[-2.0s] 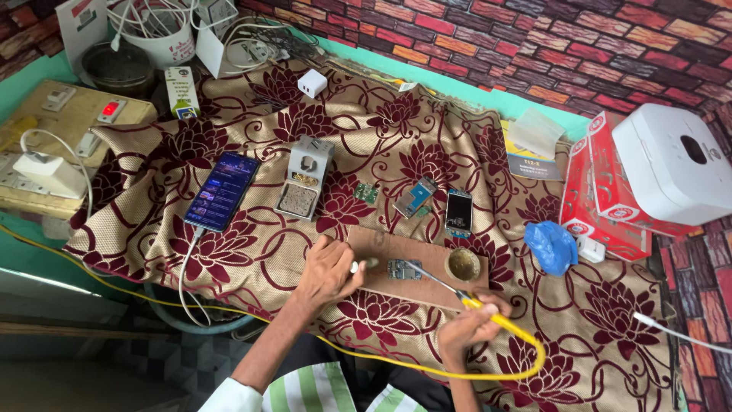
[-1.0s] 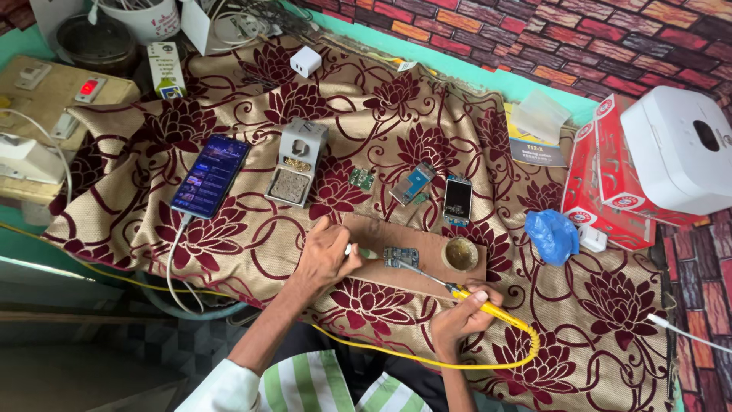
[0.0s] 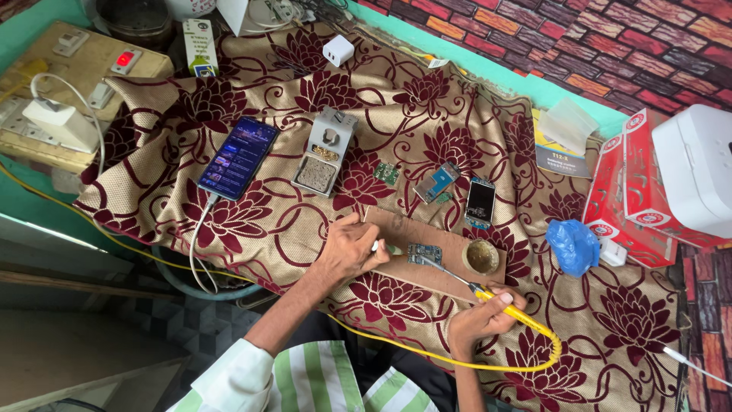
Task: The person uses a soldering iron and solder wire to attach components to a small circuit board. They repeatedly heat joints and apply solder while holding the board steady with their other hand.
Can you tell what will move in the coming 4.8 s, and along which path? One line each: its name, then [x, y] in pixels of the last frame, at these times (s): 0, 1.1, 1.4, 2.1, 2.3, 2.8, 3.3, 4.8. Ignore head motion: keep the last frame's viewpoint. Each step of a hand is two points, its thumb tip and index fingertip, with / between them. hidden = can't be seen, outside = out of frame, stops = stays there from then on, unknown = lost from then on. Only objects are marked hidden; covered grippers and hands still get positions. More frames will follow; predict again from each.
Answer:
yellow soldering iron: [485, 296] [487, 295] [487, 297] [507, 306] [497, 317] [544, 327] [550, 323] [479, 296]
green screwdriver with white cap: [390, 248] [390, 246] [390, 247] [385, 237] [386, 238] [383, 239] stops
left hand: [385, 240]/[367, 246] [384, 237]/[368, 246] [382, 236]/[367, 244] [383, 227]/[366, 231] [381, 225]/[367, 228] [382, 224]/[367, 227] [383, 220]/[366, 230] [423, 391]/[400, 343]
right hand: [508, 294]/[494, 293] [511, 293]/[498, 291] [510, 294]/[498, 293] [495, 303]/[509, 306] [472, 307]/[502, 307] [534, 321]/[558, 321] [536, 346]/[570, 326] [484, 305]/[490, 291]

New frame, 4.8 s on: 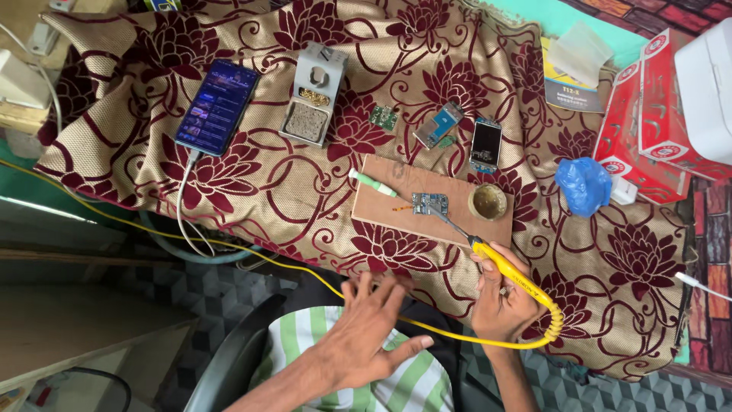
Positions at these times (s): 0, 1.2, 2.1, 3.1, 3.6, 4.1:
yellow soldering iron: [485, 250] [478, 251] [576, 253] [529, 253] [483, 235] [488, 259]
left hand: [427, 347]/[401, 300] [327, 349]/[342, 313] [303, 397]/[316, 376] [283, 367]/[287, 323] [282, 374]/[298, 333] [320, 334]/[325, 316]
right hand: [490, 260]/[497, 244] [483, 260]/[491, 247] [569, 268]/[597, 261] [523, 248]/[536, 234] [494, 235]/[501, 213] [490, 269]/[498, 253]

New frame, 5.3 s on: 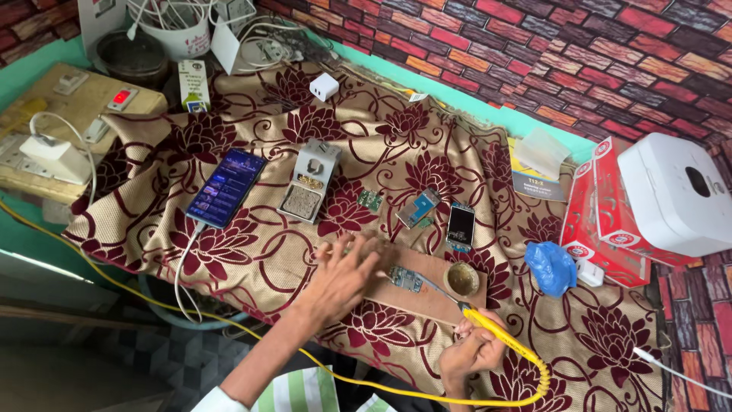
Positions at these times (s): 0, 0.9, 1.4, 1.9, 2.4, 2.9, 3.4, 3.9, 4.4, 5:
yellow soldering iron: [474, 316] [461, 314] [464, 310] [463, 312] [463, 311] [462, 311] [459, 310] [458, 311] [460, 311] [513, 323]
green screwdriver with white cap: hidden [367, 253] [348, 243] stops
left hand: [367, 285]/[378, 255] [351, 254]/[346, 241] [328, 227]/[334, 230] stops
right hand: [490, 327]/[481, 311] [477, 324]/[469, 310] [479, 322]/[472, 308] [477, 319]/[472, 308] [476, 319]/[471, 308] [473, 319]/[470, 308] [473, 319]/[466, 306] [474, 319]/[467, 306] [472, 319]/[466, 305] [525, 334]/[524, 322]

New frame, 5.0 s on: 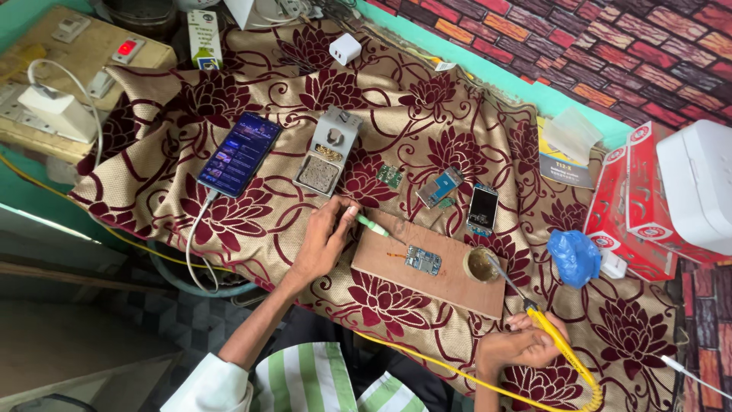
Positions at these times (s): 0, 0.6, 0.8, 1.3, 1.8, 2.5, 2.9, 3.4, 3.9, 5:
yellow soldering iron: [536, 317] [527, 317] [526, 313] [518, 312] [503, 310] [481, 302] stops
right hand: [548, 329]/[548, 317] [537, 327]/[538, 315] [536, 327]/[534, 311] [531, 325]/[528, 308] [518, 322]/[511, 310] [497, 316]/[489, 300] stops

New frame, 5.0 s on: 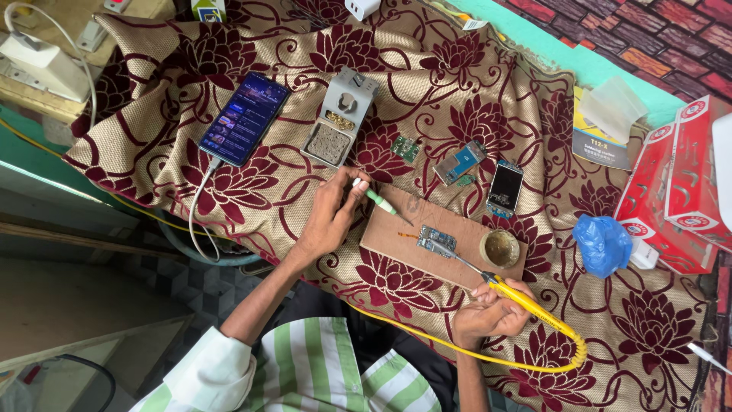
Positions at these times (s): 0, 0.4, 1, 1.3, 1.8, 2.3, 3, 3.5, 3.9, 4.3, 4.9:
green screwdriver with white cap: [383, 204] [383, 202] [384, 201] [384, 204] [424, 209] [421, 212] stops
left hand: [363, 181]/[367, 185] [364, 181]/[366, 184] [363, 181]/[366, 184] [364, 183]/[370, 183] [420, 193]/[421, 190] [415, 195]/[423, 197] [423, 209]/[433, 203] [434, 205]/[441, 195] [436, 204]/[440, 194] stops
right hand: [518, 300]/[510, 285] [519, 299]/[511, 284] [519, 298]/[509, 282] [517, 298]/[510, 284] [515, 304]/[507, 288] [517, 306]/[509, 289] [516, 301]/[507, 284] [514, 299]/[504, 283] [517, 298]/[506, 282] [517, 301]/[507, 284] [487, 284]/[497, 279]

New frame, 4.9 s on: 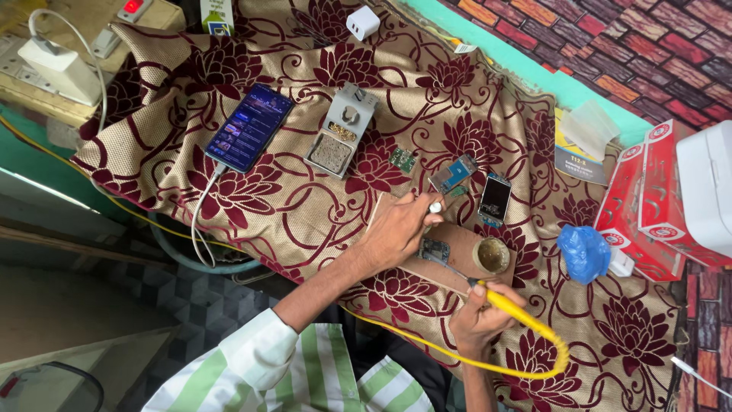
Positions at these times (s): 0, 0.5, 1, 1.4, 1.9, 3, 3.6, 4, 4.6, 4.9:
yellow soldering iron: [489, 294] [484, 269] [502, 269] [505, 294] [518, 309] [525, 318] [541, 316] [532, 301] [563, 333] [511, 321]
left hand: [438, 216]/[440, 200] [431, 223]/[443, 199] [424, 215]/[435, 195] [423, 206]/[426, 192] [418, 203]/[425, 191] [426, 220]/[437, 200] [428, 217]/[437, 192] [433, 218]/[438, 194] stops
right hand: [487, 287]/[494, 284] [480, 258]/[482, 263] [502, 256]/[503, 289] [508, 283]/[500, 300] [518, 309]/[522, 307] [528, 326]/[535, 314] [547, 326]/[550, 312] [538, 308]/[540, 300] [575, 349]/[570, 333] [517, 335]/[522, 316]

